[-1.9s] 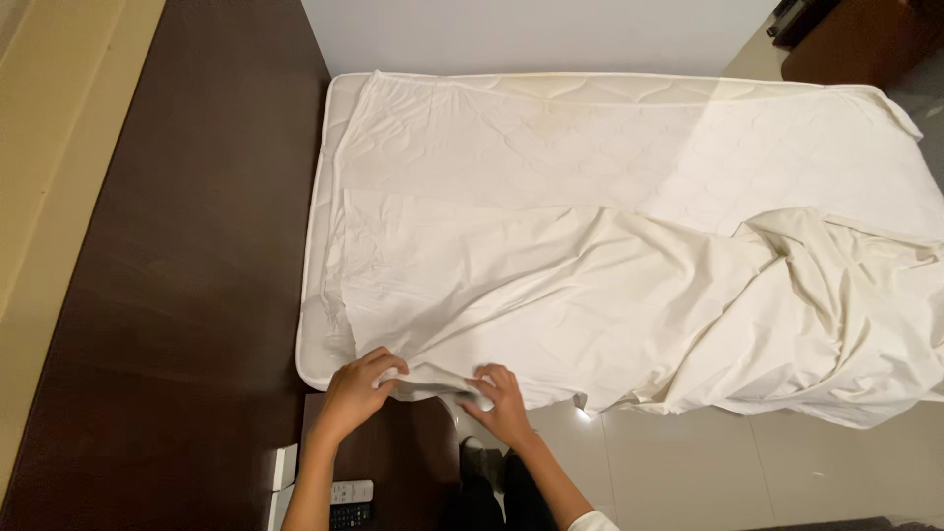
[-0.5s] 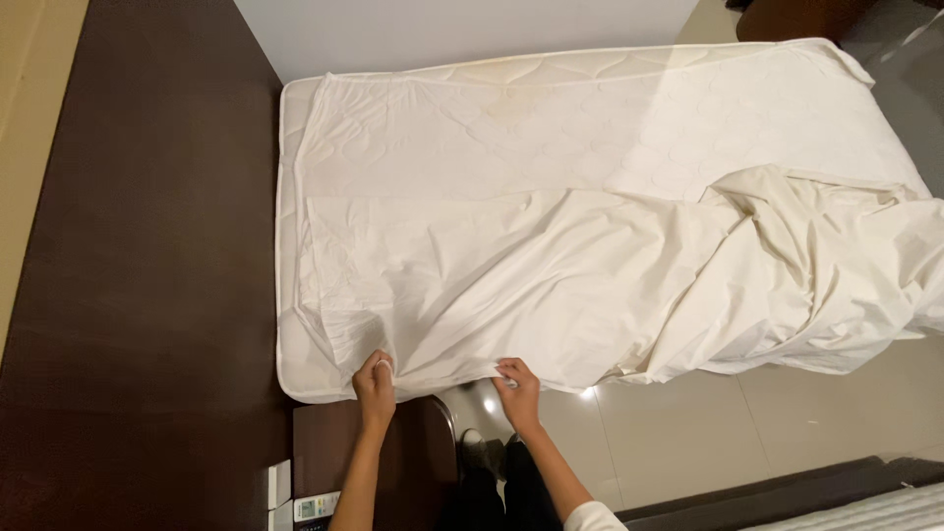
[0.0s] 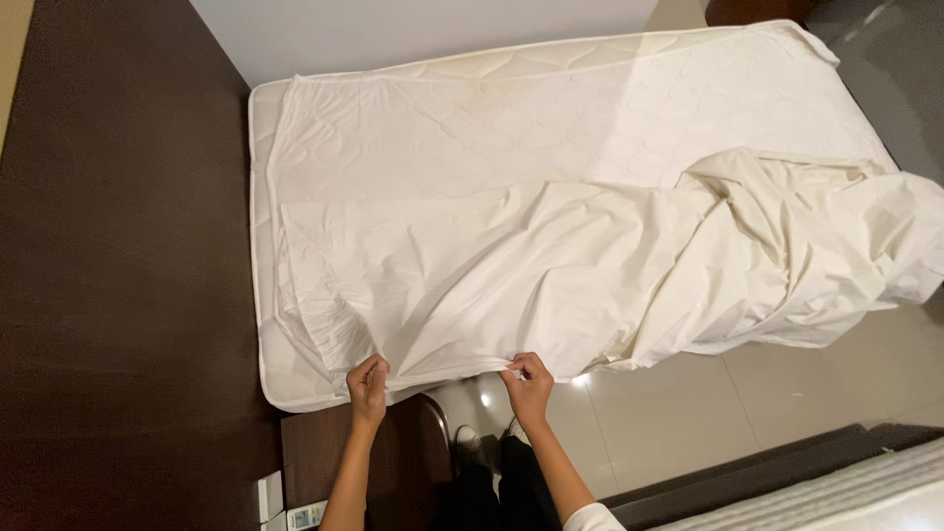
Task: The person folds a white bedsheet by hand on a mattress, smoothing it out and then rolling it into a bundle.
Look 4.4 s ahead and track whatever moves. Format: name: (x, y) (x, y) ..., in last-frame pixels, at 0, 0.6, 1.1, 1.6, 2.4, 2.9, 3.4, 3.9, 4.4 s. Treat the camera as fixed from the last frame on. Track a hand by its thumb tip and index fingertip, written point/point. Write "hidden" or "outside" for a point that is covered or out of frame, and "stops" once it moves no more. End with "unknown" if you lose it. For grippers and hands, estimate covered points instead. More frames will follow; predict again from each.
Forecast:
white bedsheet: (602, 271) (606, 276) (616, 273) (612, 289) (544, 301) (407, 295) (379, 281) (384, 276) (369, 272)
left hand: (382, 364)/(385, 380) (472, 387)/(476, 384) (426, 384)/(433, 381) (438, 448)/(433, 429) (379, 386)/(375, 381) (351, 325)/(333, 326) (317, 335)/(303, 332) (310, 267)/(309, 270) (292, 293)/(290, 295)
right hand: (498, 365)/(504, 368) (482, 394)/(487, 390) (523, 372)/(529, 365) (551, 453)/(546, 432) (429, 342)/(419, 337) (311, 272)/(296, 277) (282, 248)/(272, 250) (287, 228)/(293, 224) (280, 265)/(268, 270)

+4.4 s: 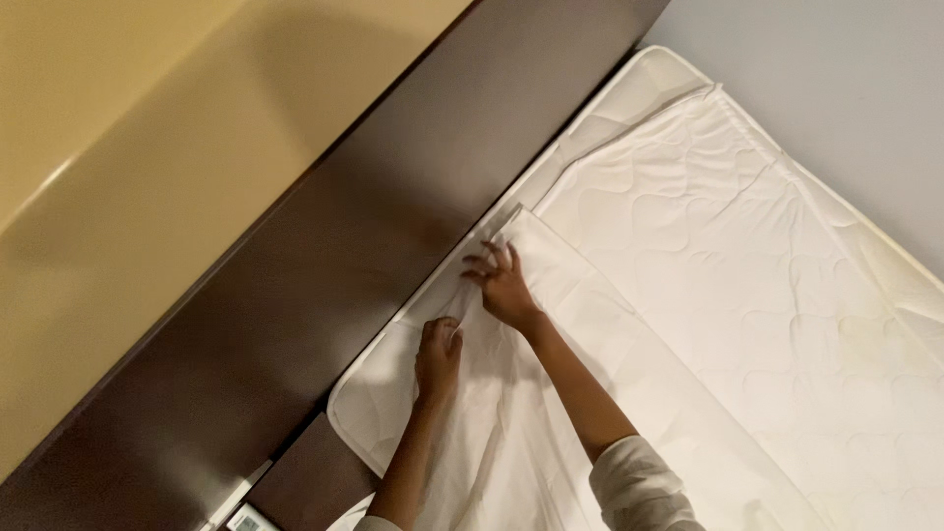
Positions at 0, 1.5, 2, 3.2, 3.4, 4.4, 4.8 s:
white bedsheet: (558, 431) (561, 508) (558, 492) (612, 491) (611, 491) outside outside
left hand: (460, 329)/(455, 323) (397, 436)/(405, 446) (393, 460)/(380, 446) (541, 271)/(546, 272) (530, 248)/(531, 251) (444, 400)/(469, 386) outside
right hand: (480, 285)/(463, 277) (422, 394)/(421, 380) (423, 364)/(418, 351) (568, 298)/(573, 286) (592, 326)/(600, 309) (579, 460)/(568, 429) outside

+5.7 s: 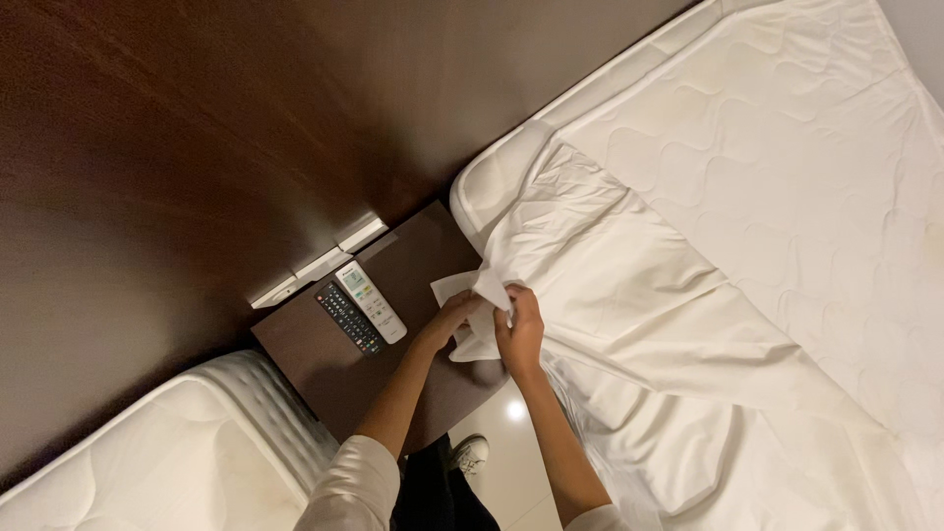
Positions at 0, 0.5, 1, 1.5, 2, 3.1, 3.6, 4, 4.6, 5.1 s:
white bedsheet: (701, 383) (692, 381) (690, 388) (693, 393) (686, 385) (681, 373) (679, 375) (676, 373) (681, 373) (694, 395)
left hand: (479, 294)/(481, 296) (465, 308)/(456, 292) (473, 336)/(471, 334) (435, 303)/(440, 285) (450, 318)/(443, 285) (454, 314)/(461, 301) (461, 318)/(465, 301) (459, 319)/(454, 291) (445, 310)/(447, 289) (448, 294)/(442, 290)
right hand: (500, 305)/(503, 294) (478, 305)/(477, 299) (462, 299)/(463, 305) (469, 306)/(464, 309) (451, 307)/(448, 313) (461, 306)/(465, 296) (468, 304)/(466, 301) (460, 303)/(458, 301) (498, 303)/(492, 307) (517, 302)/(509, 308)

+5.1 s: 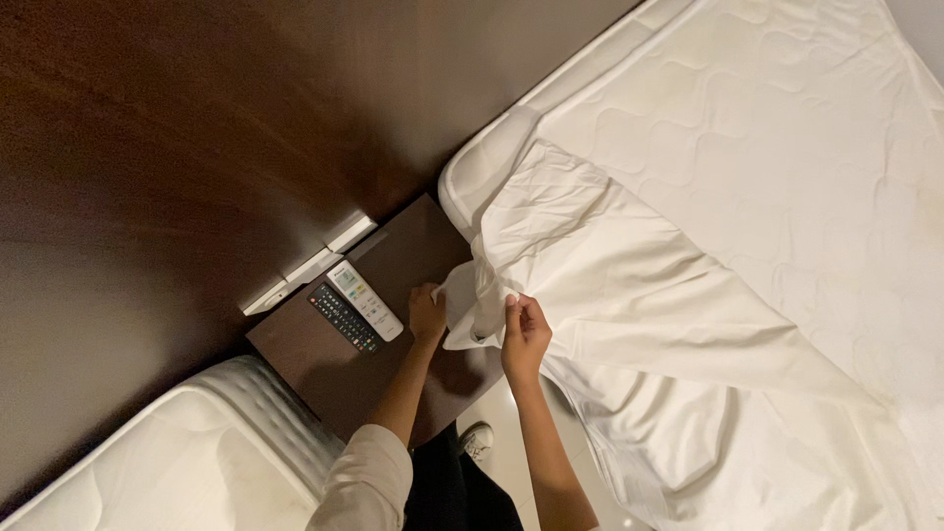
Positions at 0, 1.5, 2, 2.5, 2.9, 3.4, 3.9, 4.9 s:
white bedsheet: (693, 376) (806, 459) outside outside outside outside outside outside
left hand: (444, 287)/(439, 283) (486, 314)/(498, 310) (530, 300)/(531, 307) (552, 287)/(552, 296) (547, 285)/(547, 290) (533, 266)/(536, 274) (522, 251)/(524, 253) (519, 236)/(521, 266)
right hand: (513, 295)/(506, 302) (493, 325)/(501, 326) (515, 336)/(538, 326) (532, 326)/(543, 325) (559, 334)/(570, 335) (578, 337)/(579, 333) (577, 341)/(579, 337) (619, 351)/(614, 363)

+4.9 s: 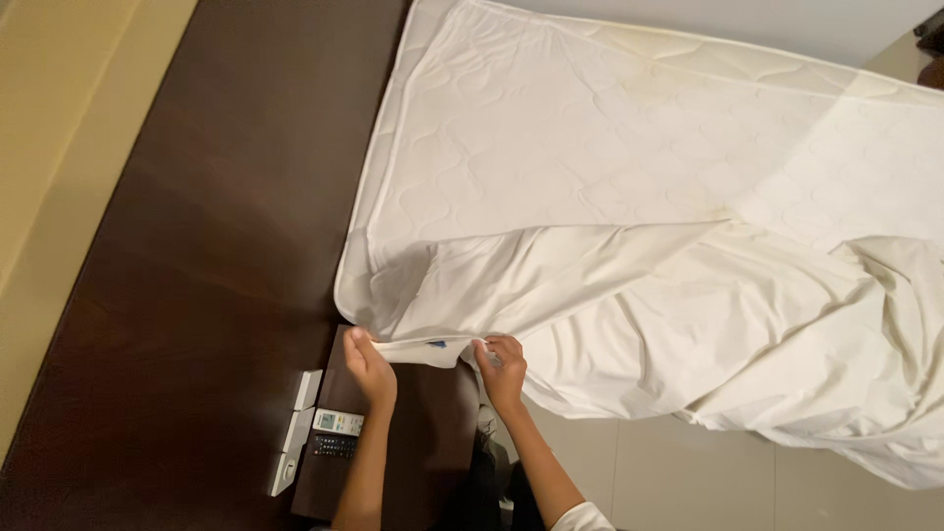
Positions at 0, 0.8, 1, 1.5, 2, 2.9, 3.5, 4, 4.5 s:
white bedsheet: (686, 324) (712, 320) (719, 320) (723, 324) (727, 322) (740, 334) (767, 342) stops
left hand: (353, 332)/(372, 345) (487, 341)/(484, 347) (474, 336)/(471, 345) (462, 337)/(469, 330) (455, 345)/(461, 347) (474, 327)/(476, 338) (512, 332)/(518, 339) (502, 329)/(510, 335) (500, 328)/(507, 334)
right hand: (476, 341)/(480, 350) (497, 352)/(512, 344) (504, 360)/(516, 349) (496, 359)/(502, 357) (516, 336)/(526, 315) (515, 361)/(516, 361) (540, 362)/(557, 362) (527, 370)/(533, 366) (525, 370)/(526, 364)

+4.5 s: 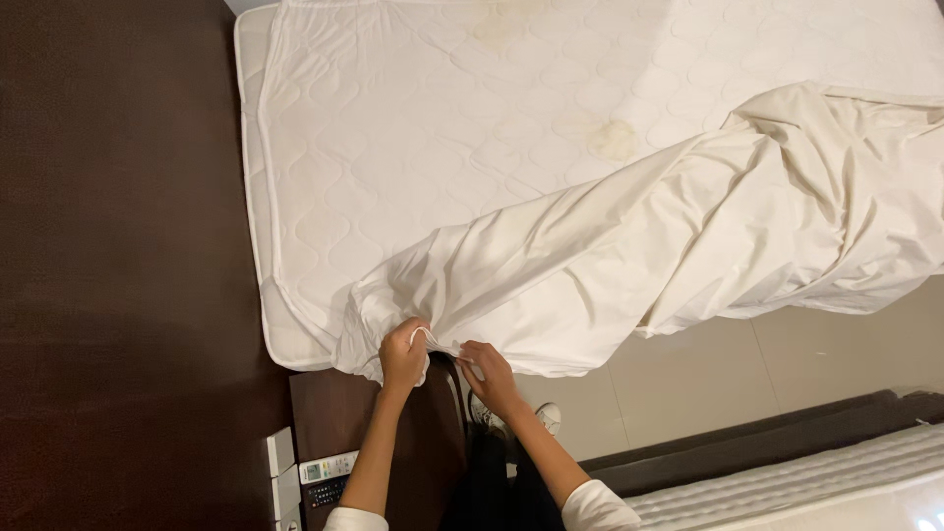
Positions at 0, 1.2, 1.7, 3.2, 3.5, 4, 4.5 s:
white bedsheet: (661, 239) (674, 242) (686, 239) (716, 232) (713, 236) (715, 240) (726, 241)
left hand: (417, 330)/(427, 332) (402, 326)/(414, 323) (470, 326)/(475, 319) (439, 340)/(444, 348) (429, 330)/(438, 331) (532, 356)/(521, 340) (506, 332)/(509, 330)
right hand: (458, 359)/(456, 353) (501, 352)/(493, 343) (494, 325)/(491, 322) (531, 314)/(529, 316) (541, 317)/(544, 315) (513, 348)/(508, 343) (533, 346)/(545, 342)

